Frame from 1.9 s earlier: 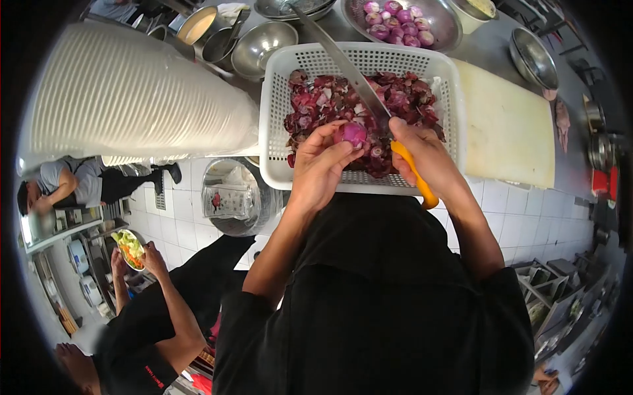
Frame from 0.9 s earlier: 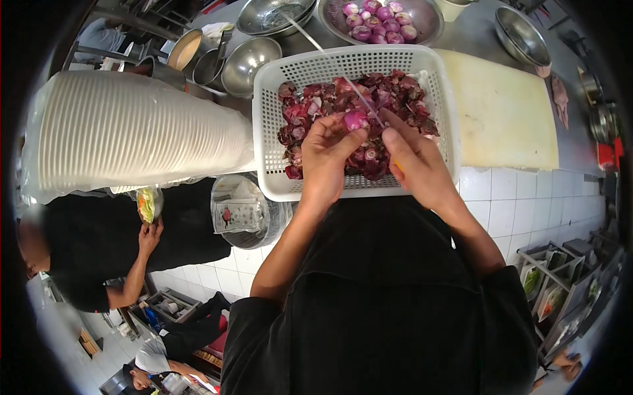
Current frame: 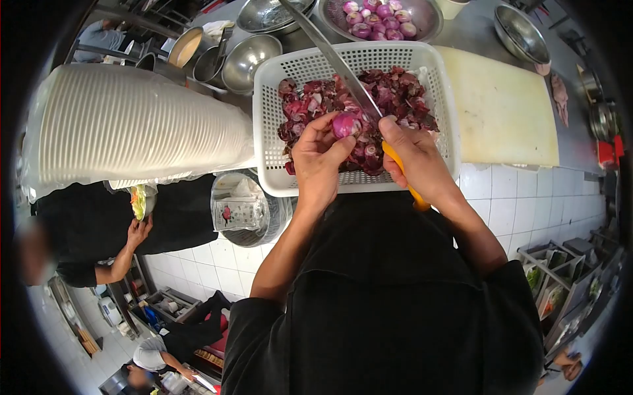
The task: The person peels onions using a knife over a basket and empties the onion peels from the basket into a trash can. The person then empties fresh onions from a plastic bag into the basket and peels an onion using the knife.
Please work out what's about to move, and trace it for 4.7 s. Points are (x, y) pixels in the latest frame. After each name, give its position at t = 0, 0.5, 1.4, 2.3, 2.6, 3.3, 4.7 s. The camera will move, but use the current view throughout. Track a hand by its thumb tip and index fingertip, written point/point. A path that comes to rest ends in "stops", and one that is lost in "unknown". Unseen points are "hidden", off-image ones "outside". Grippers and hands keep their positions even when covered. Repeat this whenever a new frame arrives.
long knife with orange handle: (358, 91) (375, 88) (339, 94) (381, 97) (365, 96) (342, 96) (331, 96)
left hand: (349, 139)/(339, 113) (342, 138)/(334, 112) (357, 138)/(346, 113) (354, 136)/(344, 109) (364, 134)/(351, 110) (367, 135)/(353, 112) (358, 133)/(348, 108)
right hand: (384, 122)/(382, 156) (397, 108)/(390, 131) (376, 139)/(373, 115) (396, 113)/(388, 104) (391, 133)/(400, 106) (379, 139)/(382, 118) (382, 146)/(391, 103)

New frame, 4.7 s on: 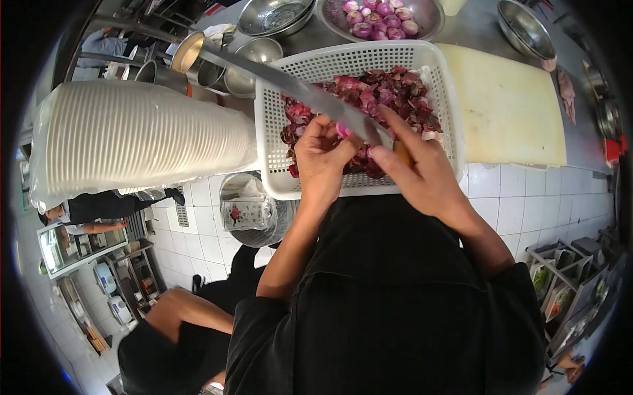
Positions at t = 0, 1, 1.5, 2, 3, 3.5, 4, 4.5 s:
long knife with orange handle: (326, 103) (361, 92) (329, 109) (275, 136) (356, 98) (420, 82) (444, 75) (407, 78)
peeled purple onion: (345, 128) (329, 139) (303, 147) (308, 146) (313, 137) (355, 102) hidden hidden
left hand: (356, 138)/(346, 113) (334, 151)/(320, 123) (307, 157)/(297, 134) (319, 156)/(301, 137) (303, 145)/(310, 126) (344, 97)/(354, 94) (303, 20)/(312, 20) (301, 152)/(297, 142)
right hand: (378, 152)/(388, 108) (382, 112)/(377, 114) (344, 130)/(353, 123) (318, 172)/(329, 134) (369, 117)/(369, 107) (435, 109)/(428, 96) (463, 103)/(452, 95) (425, 94)/(416, 89)

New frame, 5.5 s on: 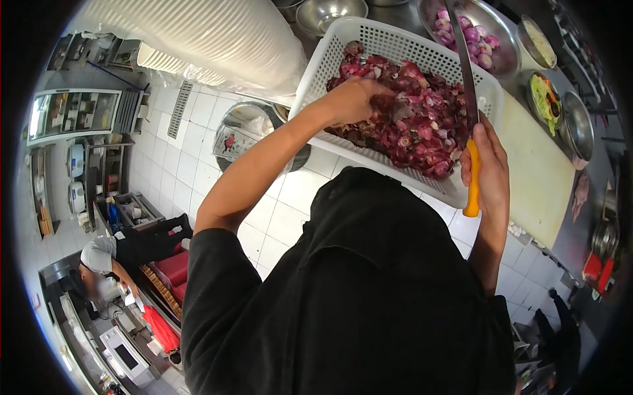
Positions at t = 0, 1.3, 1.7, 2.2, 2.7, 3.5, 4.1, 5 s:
long knife with orange handle: (471, 101) (479, 107) (477, 104) (466, 95) (487, 110) (431, 122) (412, 130) (393, 107)
dark brownish onion: hidden (376, 75) (286, 92) hidden hidden hidden hidden hidden
red onion: hidden hidden (336, 109) (336, 109) (342, 88) (340, 77) (348, 73) (375, 105)
left hand: (371, 109)/(395, 93) (360, 74)/(364, 71) (266, 103)/(277, 88) (280, 120)/(277, 112) (341, 117)/(352, 95) (330, 73)/(341, 67) (343, 67)/(357, 62) (380, 99)/(389, 94)
right hand: (480, 121)/(474, 112) (487, 132)/(482, 120) (485, 128)/(480, 116) (476, 118)/(473, 107) (495, 134)/(491, 122) (452, 162)/(461, 139) (439, 177)/(452, 146) (419, 154)/(438, 119)

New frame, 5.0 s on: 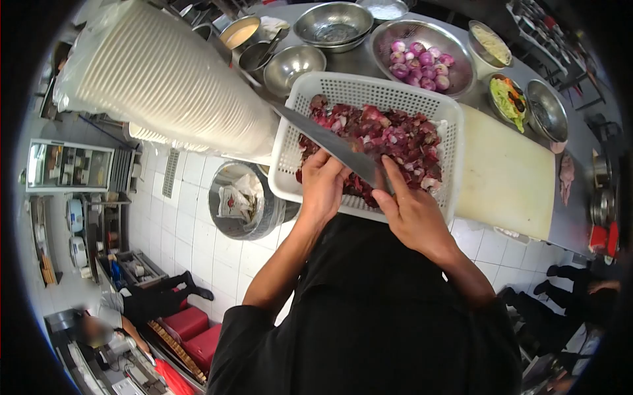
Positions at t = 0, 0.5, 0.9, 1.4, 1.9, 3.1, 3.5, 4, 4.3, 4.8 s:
long knife with orange handle: (350, 158) (333, 131) (353, 131) (346, 139) (334, 151) (345, 124) (358, 128) (309, 146) (307, 151) (312, 149)
left hand: (340, 151)/(348, 145) (349, 166)/(353, 155) (329, 158)/(335, 143) (329, 158)/(339, 139) (339, 159)/(343, 147) (327, 168)/(329, 151) (316, 165)/(326, 148) (326, 165)/(332, 150) stops
right hand: (380, 195)/(393, 159) (361, 168)/(370, 138) (377, 161)/(378, 146) (371, 172)/(377, 153) (364, 187)/(375, 156) (370, 155)/(369, 178) (374, 151)/(372, 147) (348, 189)/(355, 150) (346, 194)/(355, 154) (348, 189)/(352, 155)

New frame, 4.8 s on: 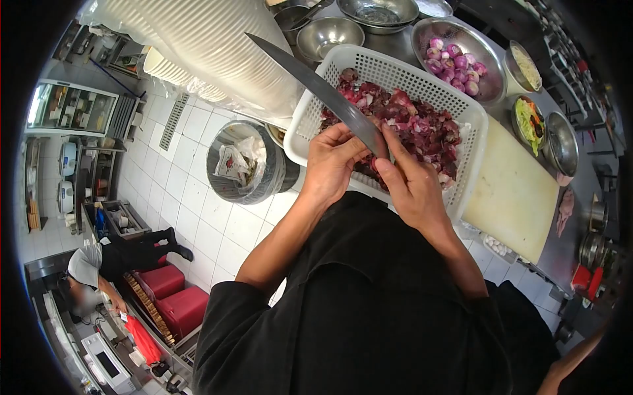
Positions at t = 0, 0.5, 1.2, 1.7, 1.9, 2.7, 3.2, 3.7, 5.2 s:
long knife with orange handle: (350, 115) (394, 98) (391, 104) (349, 110) (348, 112) (398, 103) (394, 104) (370, 96) (410, 100)
red onion: (365, 131) (366, 133) (363, 125) (365, 134) (364, 135) (365, 133) (374, 126) (378, 126) (371, 127)
left hand: (363, 133)/(370, 122) (360, 142)/(364, 117) (351, 124)/(364, 116) (356, 128)/(373, 125) (369, 141)/(376, 129) (358, 139)/(364, 121) (374, 132)/(368, 111) (383, 135)/(378, 115) (375, 136)/(372, 112)
right hand: (381, 162)/(388, 130) (408, 136)/(397, 156) (406, 135)/(401, 127) (385, 162)/(394, 125) (383, 163)/(391, 127) (414, 127)/(408, 152) (407, 137)/(405, 120) (392, 147)/(399, 123) (420, 131)/(412, 133)

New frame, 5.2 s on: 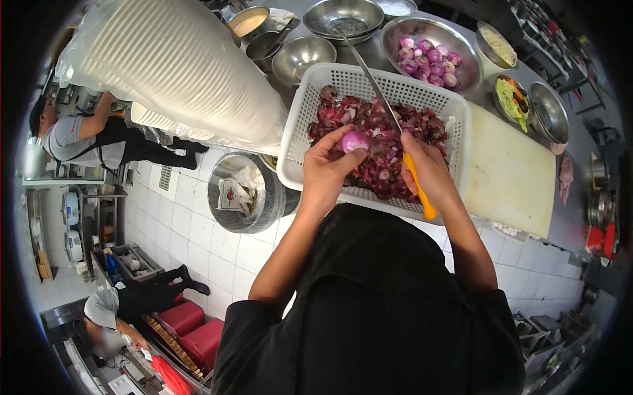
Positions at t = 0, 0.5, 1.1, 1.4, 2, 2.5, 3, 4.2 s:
long knife with orange handle: (388, 109) (345, 130) (374, 134) (396, 115) (346, 124) (347, 124) (392, 121) (387, 123)
left hand: (360, 151)/(353, 128) (374, 156)/(369, 137) (370, 163)/(365, 140) (365, 166)/(358, 138) (372, 156)/(365, 135) (371, 160)/(361, 142) (362, 156)/(349, 128) (349, 158)/(341, 132)
right hand: (403, 138)/(396, 140) (380, 176)/(389, 137) (392, 157)/(385, 161) (412, 132)/(399, 146) (386, 176)/(390, 142) (386, 171)/(388, 138) (408, 140)/(398, 136) (399, 135)/(388, 146)

